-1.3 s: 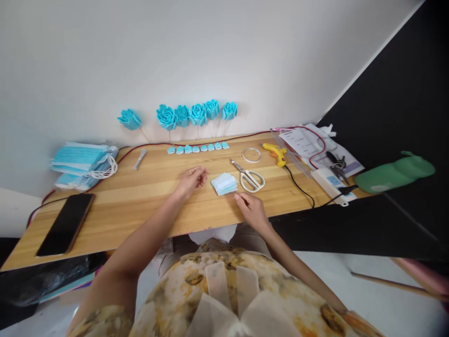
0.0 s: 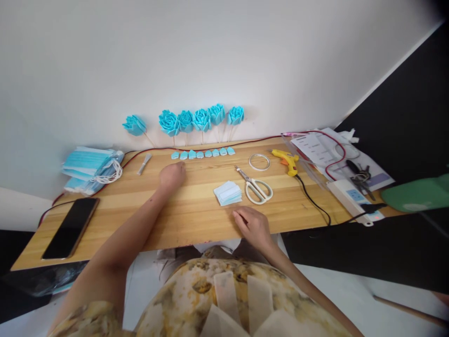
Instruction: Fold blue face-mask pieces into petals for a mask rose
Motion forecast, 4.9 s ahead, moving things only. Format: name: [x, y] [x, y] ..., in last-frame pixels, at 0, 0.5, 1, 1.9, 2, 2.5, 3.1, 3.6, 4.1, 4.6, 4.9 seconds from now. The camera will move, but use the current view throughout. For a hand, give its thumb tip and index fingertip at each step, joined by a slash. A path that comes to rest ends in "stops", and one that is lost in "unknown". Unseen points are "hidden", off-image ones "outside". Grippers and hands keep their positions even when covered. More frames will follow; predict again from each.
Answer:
light blue and white face-mask piece: [227, 192] [227, 192] [227, 192] [227, 192] [227, 192] [225, 194] [225, 196] [224, 195] [223, 194] [221, 189] [213, 184]
left hand: [182, 168]/[184, 165] [206, 164]/[209, 165] [225, 167]/[229, 164] [214, 182]/[217, 183] [218, 186]/[222, 187] [218, 198]/[221, 194] [219, 200]/[222, 194] [220, 189]/[221, 186] [220, 188]/[217, 191] [219, 185]/[219, 183] [217, 183]/[215, 184]
right hand: [235, 212]/[233, 219] [235, 213]/[234, 220] [235, 213]/[234, 220] [239, 190]/[235, 185] [238, 192]/[234, 185] [236, 190]/[230, 185] [231, 188]/[227, 188] [233, 189]/[231, 190] [229, 188]/[227, 184] [224, 185]/[225, 187] [218, 183]/[222, 186]

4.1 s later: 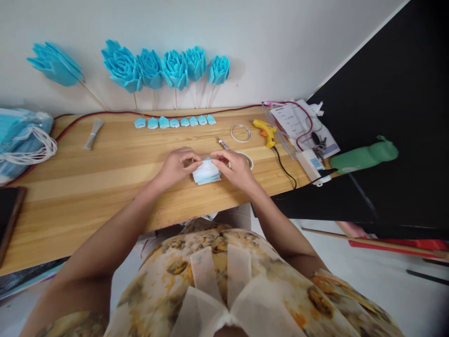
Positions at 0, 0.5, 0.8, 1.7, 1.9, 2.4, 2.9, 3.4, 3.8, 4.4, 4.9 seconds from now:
light blue and white face-mask piece: [206, 168] [203, 164] [194, 158] [181, 144] [182, 146] [179, 143] [181, 144] [186, 146] stops
left hand: [203, 162]/[200, 166] [203, 158]/[201, 157] [200, 156]/[197, 157] [183, 140]/[182, 149] [182, 140]/[181, 148] [179, 137]/[180, 144] [181, 139]/[181, 144] [184, 140]/[186, 148] [184, 139]/[187, 150] [193, 150]/[191, 145] [192, 146]/[191, 140]
right hand: [213, 162]/[209, 158] [207, 159]/[209, 160] [201, 156]/[205, 160] [243, 117]/[237, 105] [233, 111]/[226, 104] [238, 123]/[231, 114] [231, 147]/[226, 137] [213, 146]/[206, 134] [194, 147]/[193, 149] [196, 148]/[196, 150] [197, 147]/[198, 145]

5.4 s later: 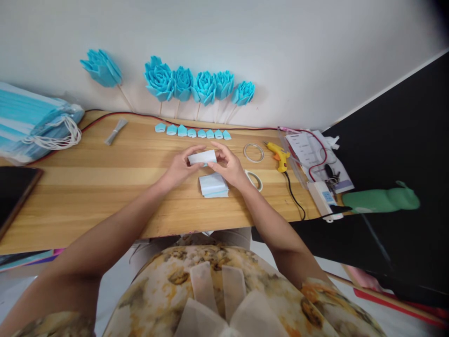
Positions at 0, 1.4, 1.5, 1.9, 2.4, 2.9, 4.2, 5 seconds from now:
left hand: [205, 164]/[206, 148] [208, 165]/[202, 169] [209, 167]/[205, 167] [209, 169]/[208, 166] [208, 166]/[207, 167] [207, 160]/[204, 170] stops
right hand: [208, 163]/[209, 142] [210, 160]/[206, 150] stops

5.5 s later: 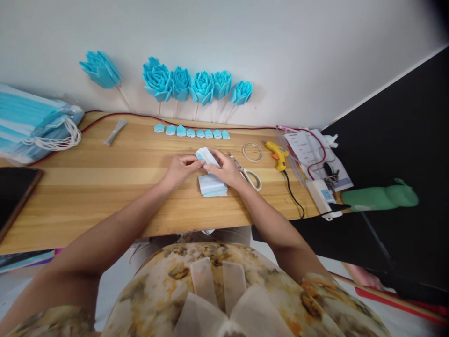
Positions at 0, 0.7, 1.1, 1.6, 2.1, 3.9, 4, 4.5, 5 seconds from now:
light blue and white face-mask piece: [206, 157] [208, 155] [201, 154] [201, 155] [202, 152] [208, 155] [208, 155] [207, 157] [209, 166]
left hand: [206, 161]/[199, 169] [207, 159]/[200, 168] [201, 155]/[197, 163] [203, 158]/[197, 165] [204, 157]/[199, 166] [203, 157]/[201, 160] [203, 157]/[202, 160] [205, 159]/[200, 165] [209, 166]/[205, 169]
right hand: [204, 166]/[201, 149] [205, 165]/[203, 147] [211, 159]/[208, 141] [208, 166]/[198, 165] [207, 162]/[207, 162] [206, 163]/[205, 146] [207, 163]/[205, 146] [206, 163]/[203, 151] [207, 162]/[208, 159]

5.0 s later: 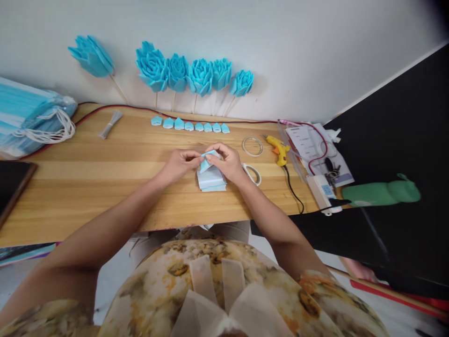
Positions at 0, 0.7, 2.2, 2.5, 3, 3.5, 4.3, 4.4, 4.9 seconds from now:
light blue and white face-mask piece: [208, 160] [205, 163] [204, 160] [205, 159] [207, 153] [206, 154] [201, 149] stops
left hand: [207, 160]/[203, 163] [204, 156]/[199, 164] [204, 152]/[196, 162] [203, 152]/[197, 162] [203, 150]/[200, 160] stops
right hand: [205, 156]/[206, 153] [210, 158]/[205, 159] [205, 158]/[208, 163] [204, 158]/[209, 163] [208, 152]/[213, 160] [211, 146]/[215, 161] [214, 154]/[205, 142] [212, 156]/[200, 148] [204, 156]/[204, 156]

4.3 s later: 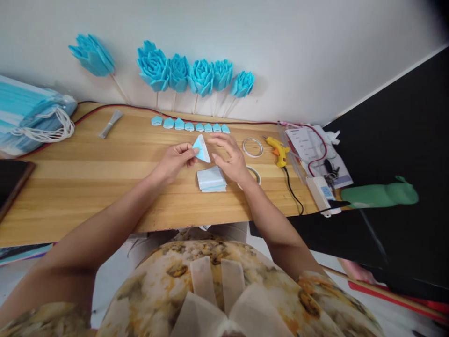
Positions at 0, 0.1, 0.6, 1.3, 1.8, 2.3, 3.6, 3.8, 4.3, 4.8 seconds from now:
light blue and white face-mask piece: [201, 150] [201, 149] [202, 148] [204, 149] [205, 151] [204, 155] [205, 160] [205, 159] [203, 154] [205, 161]
left hand: [202, 150]/[194, 158] [203, 150]/[195, 158] [204, 152]/[197, 159] [206, 154]/[198, 160] [207, 156]/[199, 162] [206, 160]/[197, 165] [209, 162]/[199, 167] [208, 161]/[200, 167] [206, 158]/[197, 164] [208, 165]/[195, 169]
right hand: [214, 154]/[205, 142] [212, 156]/[200, 148] [204, 156]/[204, 157] [204, 157]/[203, 149] [205, 154]/[208, 157] [208, 152]/[206, 156] [212, 155]/[199, 156] [212, 155]/[199, 157] [213, 149]/[205, 143] [204, 158]/[205, 158]

